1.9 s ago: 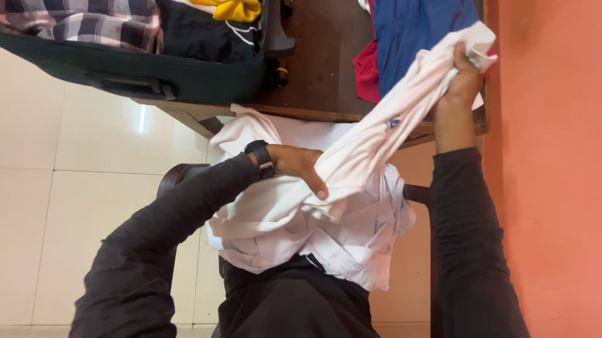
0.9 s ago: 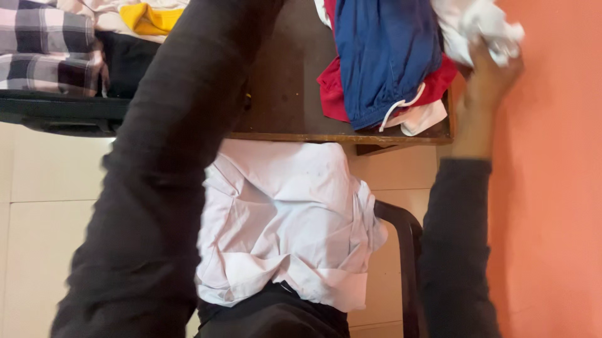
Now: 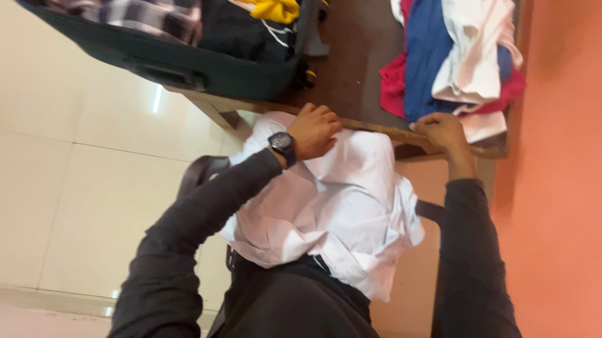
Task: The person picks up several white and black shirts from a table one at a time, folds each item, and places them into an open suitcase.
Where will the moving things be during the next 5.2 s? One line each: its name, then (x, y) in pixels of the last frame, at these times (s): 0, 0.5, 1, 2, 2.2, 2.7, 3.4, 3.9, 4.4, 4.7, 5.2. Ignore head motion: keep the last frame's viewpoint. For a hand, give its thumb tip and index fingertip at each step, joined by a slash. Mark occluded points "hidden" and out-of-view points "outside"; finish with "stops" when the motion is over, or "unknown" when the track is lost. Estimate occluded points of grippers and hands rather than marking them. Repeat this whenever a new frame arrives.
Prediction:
white polo shirt with yellow collar: (263, 8) (263, 8) outside (304, 57) (296, 61) (437, 163) (360, 156) (357, 153) (355, 138) (359, 141) (355, 147)
left hand: (335, 139)/(338, 132) (317, 52)/(312, 55) outside (388, 155)/(398, 147) (380, 152)/(401, 117) (404, 194)/(389, 195) (303, 147)/(295, 119) (322, 143)/(318, 139) (233, 87)/(227, 92) (293, 113)/(285, 98) (288, 113)/(288, 111)
right hand: (416, 127)/(423, 127) (402, 125)/(412, 120) (400, 123)/(407, 116) (347, 124)/(361, 85) (359, 101)/(370, 72) (460, 74)/(465, 54) (385, 114)/(399, 99) (409, 137)/(425, 129) (427, 118)/(438, 111) (386, 116)/(396, 104) (380, 139)/(374, 135)

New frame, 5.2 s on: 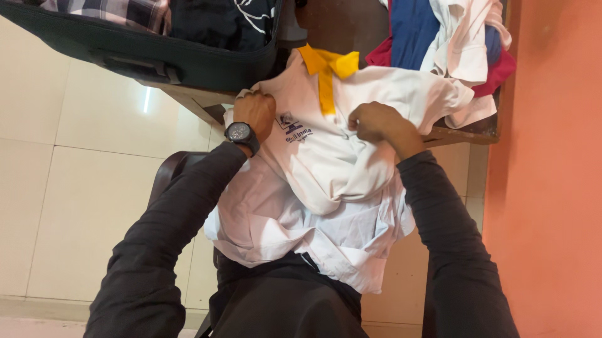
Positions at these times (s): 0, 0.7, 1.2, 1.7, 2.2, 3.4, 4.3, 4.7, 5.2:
white polo shirt with yellow collar: (334, 141) (332, 154) (335, 160) (336, 161) (336, 161) (339, 164) (334, 164) stops
left hand: (266, 109)/(266, 107) (286, 124)/(287, 117) (311, 122)/(303, 94) (308, 115)/(309, 104) (317, 115)/(314, 106) (315, 117)/(308, 109) (315, 118)/(310, 118) (314, 118)/(311, 114) (304, 111)/(305, 90)
right hand: (361, 132)/(355, 128) (332, 132)/(333, 114) (333, 129)/(327, 120) (316, 105)/(319, 103) (322, 99)/(323, 102) (320, 106)/(324, 108) (320, 104)/(323, 107) (325, 100)/(331, 100) (337, 82)/(338, 83)

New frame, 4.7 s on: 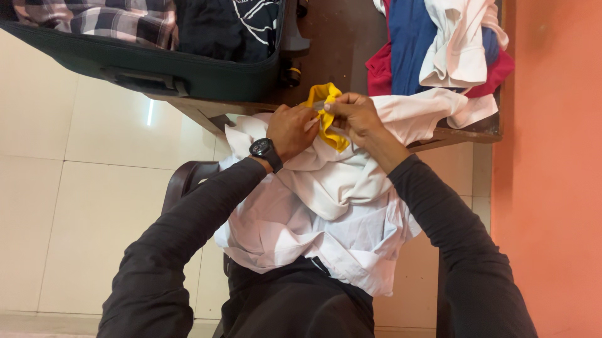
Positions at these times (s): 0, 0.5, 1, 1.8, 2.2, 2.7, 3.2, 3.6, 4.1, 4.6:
left hand: (318, 123)/(314, 119) (308, 117)/(309, 96) (322, 120)/(317, 116) (322, 111)/(314, 105) (313, 130)/(309, 118) (298, 112)/(286, 109) (307, 114)/(303, 111) (310, 109)/(309, 114) (313, 108)/(308, 116) (304, 98)/(306, 94)
right hand: (328, 105)/(334, 105) (339, 88)/(340, 88) (324, 114)/(330, 112) (334, 104)/(341, 103) (358, 91)/(366, 91) (351, 92)/(344, 97) (360, 105)/(353, 96) (348, 98)/(356, 104) (375, 74)/(369, 74) (395, 53)/(388, 56)

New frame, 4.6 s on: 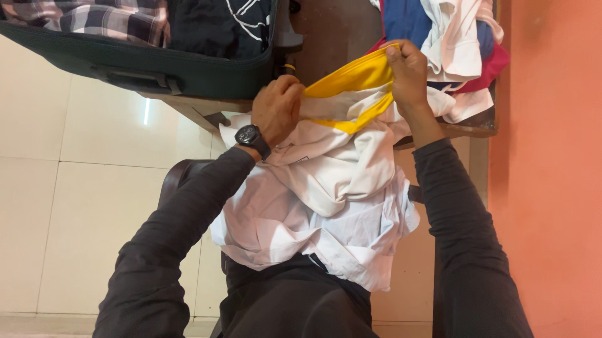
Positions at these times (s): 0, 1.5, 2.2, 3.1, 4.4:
white polo shirt with yellow collar: (337, 158) (334, 160) (338, 149) (337, 142) (333, 135)
left hand: (299, 95)/(301, 91) (280, 78)/(278, 77) (299, 117)/(286, 96) (278, 96)/(261, 94) (296, 91)/(284, 74)
right hand: (390, 47)/(383, 50) (342, 142)/(343, 137) (384, 100)/(389, 78) (405, 85)/(412, 89) (387, 57)/(396, 46)

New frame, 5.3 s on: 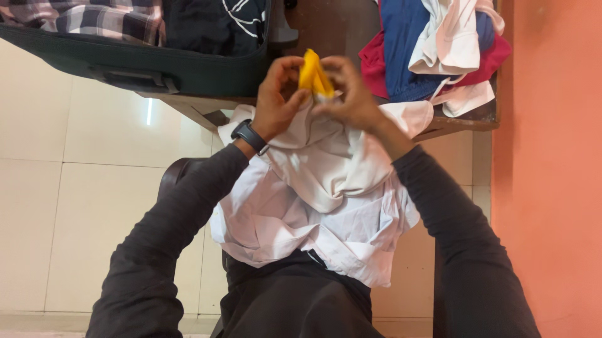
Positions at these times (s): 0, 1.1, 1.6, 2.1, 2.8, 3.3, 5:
white polo shirt with yellow collar: (331, 150) (334, 148) (354, 149) (398, 31) (374, 70) (354, 74) hidden
left hand: (307, 91)/(300, 62) (327, 122)/(320, 114) (345, 179)/(350, 173) (330, 76)/(321, 47) (379, 34)/(375, 14) (316, 103)/(312, 102) (426, 128)/(450, 102)
right hand: (322, 103)/(329, 67) (332, 89)/(334, 60) (428, 23)/(417, 17) (492, 14)/(483, 5) (341, 171)/(331, 165) (312, 136)/(310, 128) unknown

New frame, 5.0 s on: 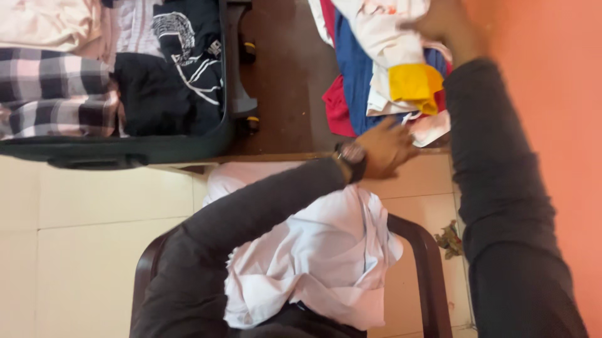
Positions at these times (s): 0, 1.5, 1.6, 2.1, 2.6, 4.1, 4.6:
black T-shirt with white line print: (167, 96) (167, 96) (167, 96) (188, 97) hidden (299, 161) (296, 176)
left hand: (394, 178)/(414, 151) (126, 60)/(102, 51) (142, 52)/(110, 51) (159, 59)/(148, 48) unknown

